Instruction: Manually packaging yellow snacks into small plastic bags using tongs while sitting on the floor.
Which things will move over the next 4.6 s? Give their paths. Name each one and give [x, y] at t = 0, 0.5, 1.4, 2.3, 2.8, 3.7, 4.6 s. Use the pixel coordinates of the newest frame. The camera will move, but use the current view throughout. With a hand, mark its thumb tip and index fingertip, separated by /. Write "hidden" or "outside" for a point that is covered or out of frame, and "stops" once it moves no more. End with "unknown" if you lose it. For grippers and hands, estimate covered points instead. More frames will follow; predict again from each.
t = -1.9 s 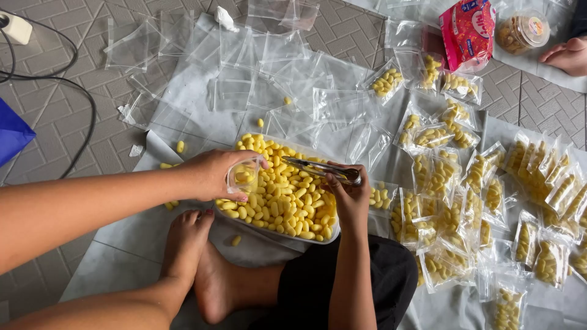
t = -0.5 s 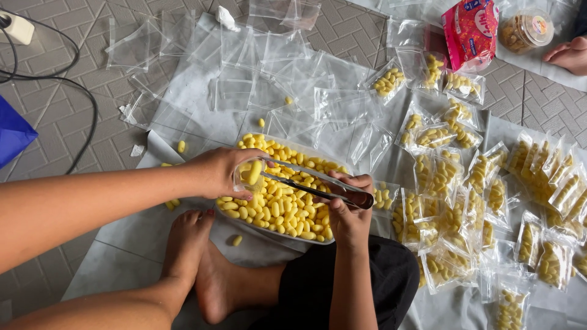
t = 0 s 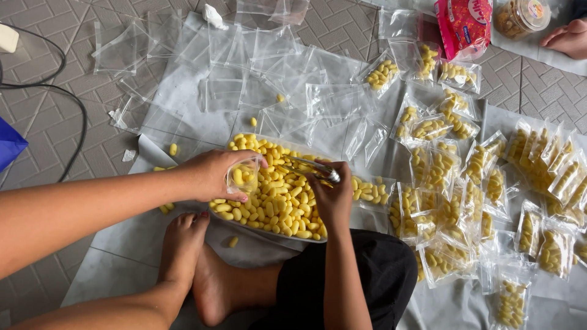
metal tongs: [312, 168] [303, 162] [314, 165] [325, 159] [326, 161] [313, 162] [322, 165]
left hand: [248, 203]/[264, 156] [248, 208]/[262, 159] [246, 206]/[258, 158] [246, 207]/[261, 160] [245, 198]/[261, 152] [242, 193]/[255, 149] [241, 191]/[260, 154]
right hand: [306, 175]/[324, 169] [300, 166]/[317, 166] [313, 169]/[329, 168] [330, 169]/[343, 165] [345, 175]/[354, 167] [308, 169]/[326, 159] [347, 180]/[351, 167]

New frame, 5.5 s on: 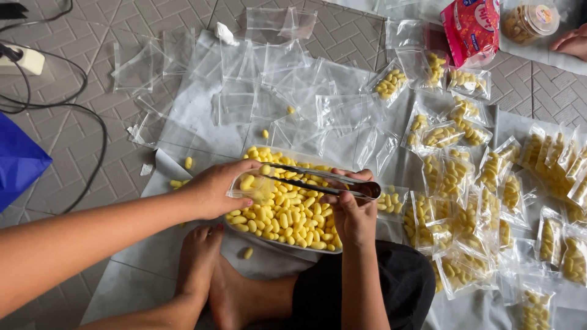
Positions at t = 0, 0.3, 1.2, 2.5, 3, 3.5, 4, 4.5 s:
metal tongs: [326, 181] [335, 176] [332, 196] stops
small clear plastic bag: [254, 186] [259, 177] [265, 208] [273, 229] [280, 229] [281, 229] [279, 225] [280, 214]
left hand: [249, 203]/[260, 165] [252, 196]/[262, 160] [271, 183]/[287, 177] [267, 215]/[270, 209] [272, 213]/[269, 217] [275, 216]/[256, 221] [278, 257]/[278, 232] [277, 243]/[280, 227]
right hand: [346, 192]/[355, 180] [354, 188]/[363, 178] [346, 195]/[358, 189] [290, 213]/[291, 212] [284, 223]/[284, 221] [280, 222]/[291, 223] [311, 211]/[321, 230] [276, 221]/[265, 213]

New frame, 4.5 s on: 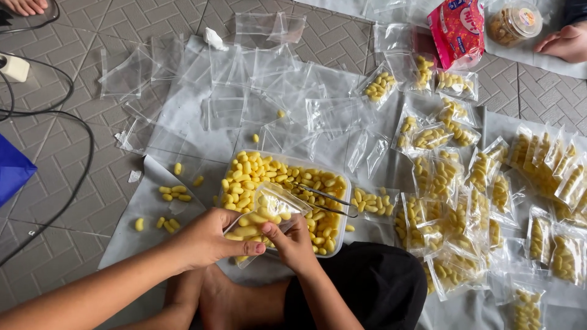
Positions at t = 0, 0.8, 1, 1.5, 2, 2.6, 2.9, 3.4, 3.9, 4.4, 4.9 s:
small clear plastic bag: [266, 218] [276, 225] [359, 182] [472, 209] [472, 218] [461, 212] stops
small clear plastic bag: [226, 113] [226, 113] [226, 113] [226, 113] [229, 104] [209, 105] [221, 181] [254, 194] [248, 218] [261, 234] [245, 222]
left hand: [265, 247]/[269, 231] [257, 251]/[264, 225] [220, 259]/[229, 227] [205, 133]/[206, 116] [237, 131]/[246, 92] [196, 103]/[199, 100] [203, 163]/[198, 144] [251, 226]/[246, 144] [264, 242]/[267, 176] [251, 263]/[279, 192] [216, 238]/[229, 211]
right hand: [263, 225]/[254, 217] [289, 217]/[285, 209] [388, 186]/[378, 192] [476, 230]/[462, 220] [473, 247]/[462, 229] [422, 200]/[424, 189] [243, 226]/[261, 193] [272, 209]/[268, 199] [287, 235]/[280, 203] [261, 258]/[243, 228] [269, 254]/[256, 212]

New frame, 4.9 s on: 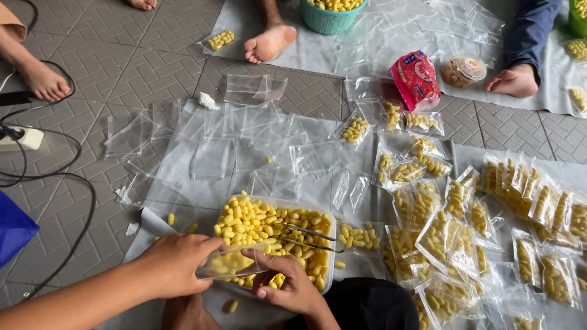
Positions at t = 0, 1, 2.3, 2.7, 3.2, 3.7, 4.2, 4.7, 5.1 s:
metal tongs: [312, 238] [312, 238] [315, 228] [318, 237] [302, 229] [302, 228] [311, 234] [310, 237] [315, 232]
small clear plastic bag: [233, 262] [254, 238] [237, 248] [248, 253] [239, 240] [240, 243] stops
left hand: [207, 282]/[220, 255] [268, 260]/[269, 214] [254, 261]/[249, 229] [259, 267]/[262, 234] [254, 258]/[247, 224] [255, 262]/[246, 223] stops
right hand: [255, 291]/[243, 253] [351, 233]/[353, 215] [317, 230]/[321, 224] [338, 243]/[333, 230] [297, 237]/[306, 224] [299, 237]/[307, 223] [333, 240]/[324, 226] [332, 245]/[325, 228] [309, 237]/[319, 226]

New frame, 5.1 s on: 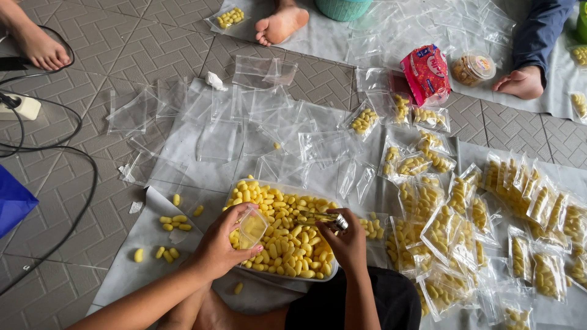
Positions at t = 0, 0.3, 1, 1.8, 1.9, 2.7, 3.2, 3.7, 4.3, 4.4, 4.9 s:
metal tongs: [321, 219] [320, 215] [321, 213] [302, 211] [306, 212] [316, 224] [310, 207] [316, 228] [310, 215] [314, 210] [321, 202]
right hand: [317, 223]/[327, 213] [315, 220]/[329, 212] [314, 217]/[325, 207] [293, 220]/[304, 206] [296, 217]/[304, 203] [340, 231]/[337, 213] [306, 214]/[316, 201] [342, 237]/[338, 219] [310, 217]/[321, 206] [321, 212]/[329, 202] [339, 213]/[339, 199]

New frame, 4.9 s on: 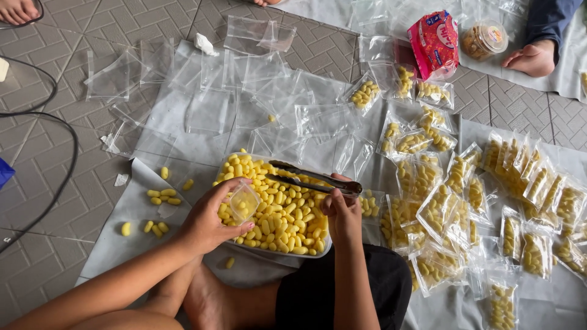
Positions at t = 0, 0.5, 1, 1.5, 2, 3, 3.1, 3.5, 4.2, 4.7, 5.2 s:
metal tongs: [316, 179] [305, 180] [308, 177] [303, 179] [312, 178] [312, 188] [308, 179] [297, 182] [293, 184] [305, 197] [290, 186]
right hand: [335, 190]/[335, 176] [319, 191]/[322, 179] [320, 189]/[326, 178] [318, 191]/[322, 179] [324, 190]/[330, 178] [334, 198]/[332, 183] [326, 190]/[328, 176] [291, 190]/[303, 181] [291, 193]/[300, 181] [327, 206]/[327, 189] [284, 194]/[293, 184]

